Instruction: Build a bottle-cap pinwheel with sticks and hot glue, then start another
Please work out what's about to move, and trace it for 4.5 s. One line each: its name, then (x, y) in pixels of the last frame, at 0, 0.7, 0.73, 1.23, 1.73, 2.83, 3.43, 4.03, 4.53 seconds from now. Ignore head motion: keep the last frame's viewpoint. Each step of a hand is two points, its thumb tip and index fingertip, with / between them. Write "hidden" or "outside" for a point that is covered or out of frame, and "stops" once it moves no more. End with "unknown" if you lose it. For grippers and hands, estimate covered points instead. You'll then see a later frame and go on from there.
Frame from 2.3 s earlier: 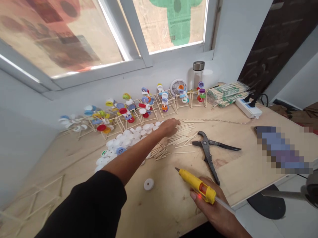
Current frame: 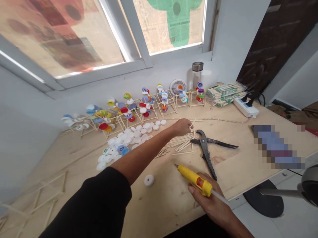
left hand: (187, 132)/(192, 130) (193, 132)/(191, 135) (193, 131)/(191, 135) (190, 135)/(188, 137) (181, 146)/(180, 148) (187, 143)/(185, 144) (196, 137)/(193, 141) (196, 136)/(194, 139) (194, 135)/(192, 139)

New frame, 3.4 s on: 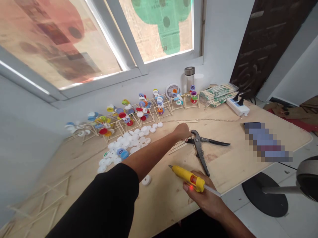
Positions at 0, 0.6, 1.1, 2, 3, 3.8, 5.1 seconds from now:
thin wooden stick: hidden hidden hidden (186, 118) (132, 190) (132, 189) (128, 225)
left hand: (190, 137)/(188, 141) (190, 136)/(189, 139) (188, 135)/(187, 139) (186, 124)/(186, 128) (129, 197)/(130, 197) (128, 195)/(129, 196) (117, 236)/(120, 237)
right hand: (185, 187)/(190, 191) (185, 186)/(188, 189) (185, 186)/(186, 186) (185, 185)/(187, 187) (185, 185)/(188, 179) (185, 188)/(188, 181) (183, 192)/(188, 185)

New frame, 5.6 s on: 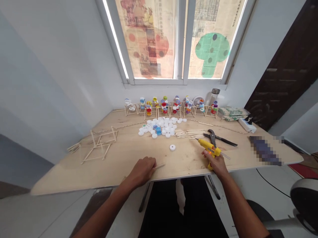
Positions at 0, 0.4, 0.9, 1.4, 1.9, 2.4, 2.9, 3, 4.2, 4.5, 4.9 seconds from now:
thin wooden stick: (160, 167) (177, 143) hidden hidden hidden hidden hidden hidden hidden hidden hidden
left hand: (152, 169)/(153, 172) (172, 145)/(171, 148) (194, 131)/(194, 133) (171, 135)/(172, 137) (151, 143)/(153, 140) (155, 137)/(153, 134) (153, 137)/(153, 133) (155, 138)/(157, 134) (185, 137)/(185, 133) (183, 138)/(185, 135) (182, 141)/(184, 139)

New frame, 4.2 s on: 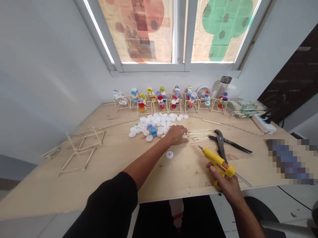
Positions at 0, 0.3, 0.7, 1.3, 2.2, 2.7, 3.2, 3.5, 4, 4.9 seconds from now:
yellow hot glue gun: (219, 161) (219, 162) (219, 162) (216, 161) (213, 138) (190, 136) (187, 127) (185, 131) stops
bunch of short wooden sticks: (186, 136) (185, 137) (183, 142) (181, 142) (176, 143) stops
left hand: (187, 141)/(187, 135) (185, 141)/(186, 138) (183, 146)/(185, 144) (189, 148)/(187, 148) (179, 154)/(180, 156) (161, 141)/(164, 139) (165, 140)/(166, 141) (165, 139)/(167, 140) (165, 135)/(167, 135) (173, 134)/(176, 136)
right hand: (211, 165)/(208, 166) (211, 166)/(208, 165) (211, 165)/(209, 165) (210, 166)/(208, 164) (203, 143)/(205, 140) (184, 141)/(186, 139) (181, 133)/(183, 132) (180, 136)/(183, 137) (182, 134)/(184, 134) (182, 135)/(184, 132)

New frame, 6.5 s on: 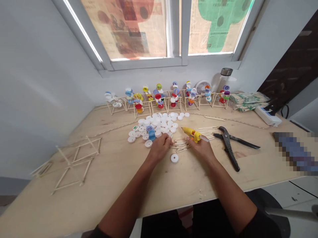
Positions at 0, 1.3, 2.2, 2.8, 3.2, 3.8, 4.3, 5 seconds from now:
left hand: (170, 139)/(171, 143) (171, 140)/(170, 143) (172, 139)/(171, 142) (174, 141)/(173, 144) (175, 142)/(174, 146) (182, 144)/(182, 151) (184, 146)/(184, 152) (171, 137)/(172, 142)

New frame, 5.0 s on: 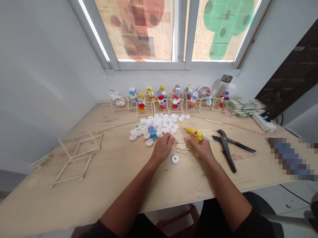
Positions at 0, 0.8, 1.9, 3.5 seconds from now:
right hand: (189, 138)/(188, 135) (187, 136)/(187, 133) (188, 135)/(188, 134) (189, 140)/(190, 142)

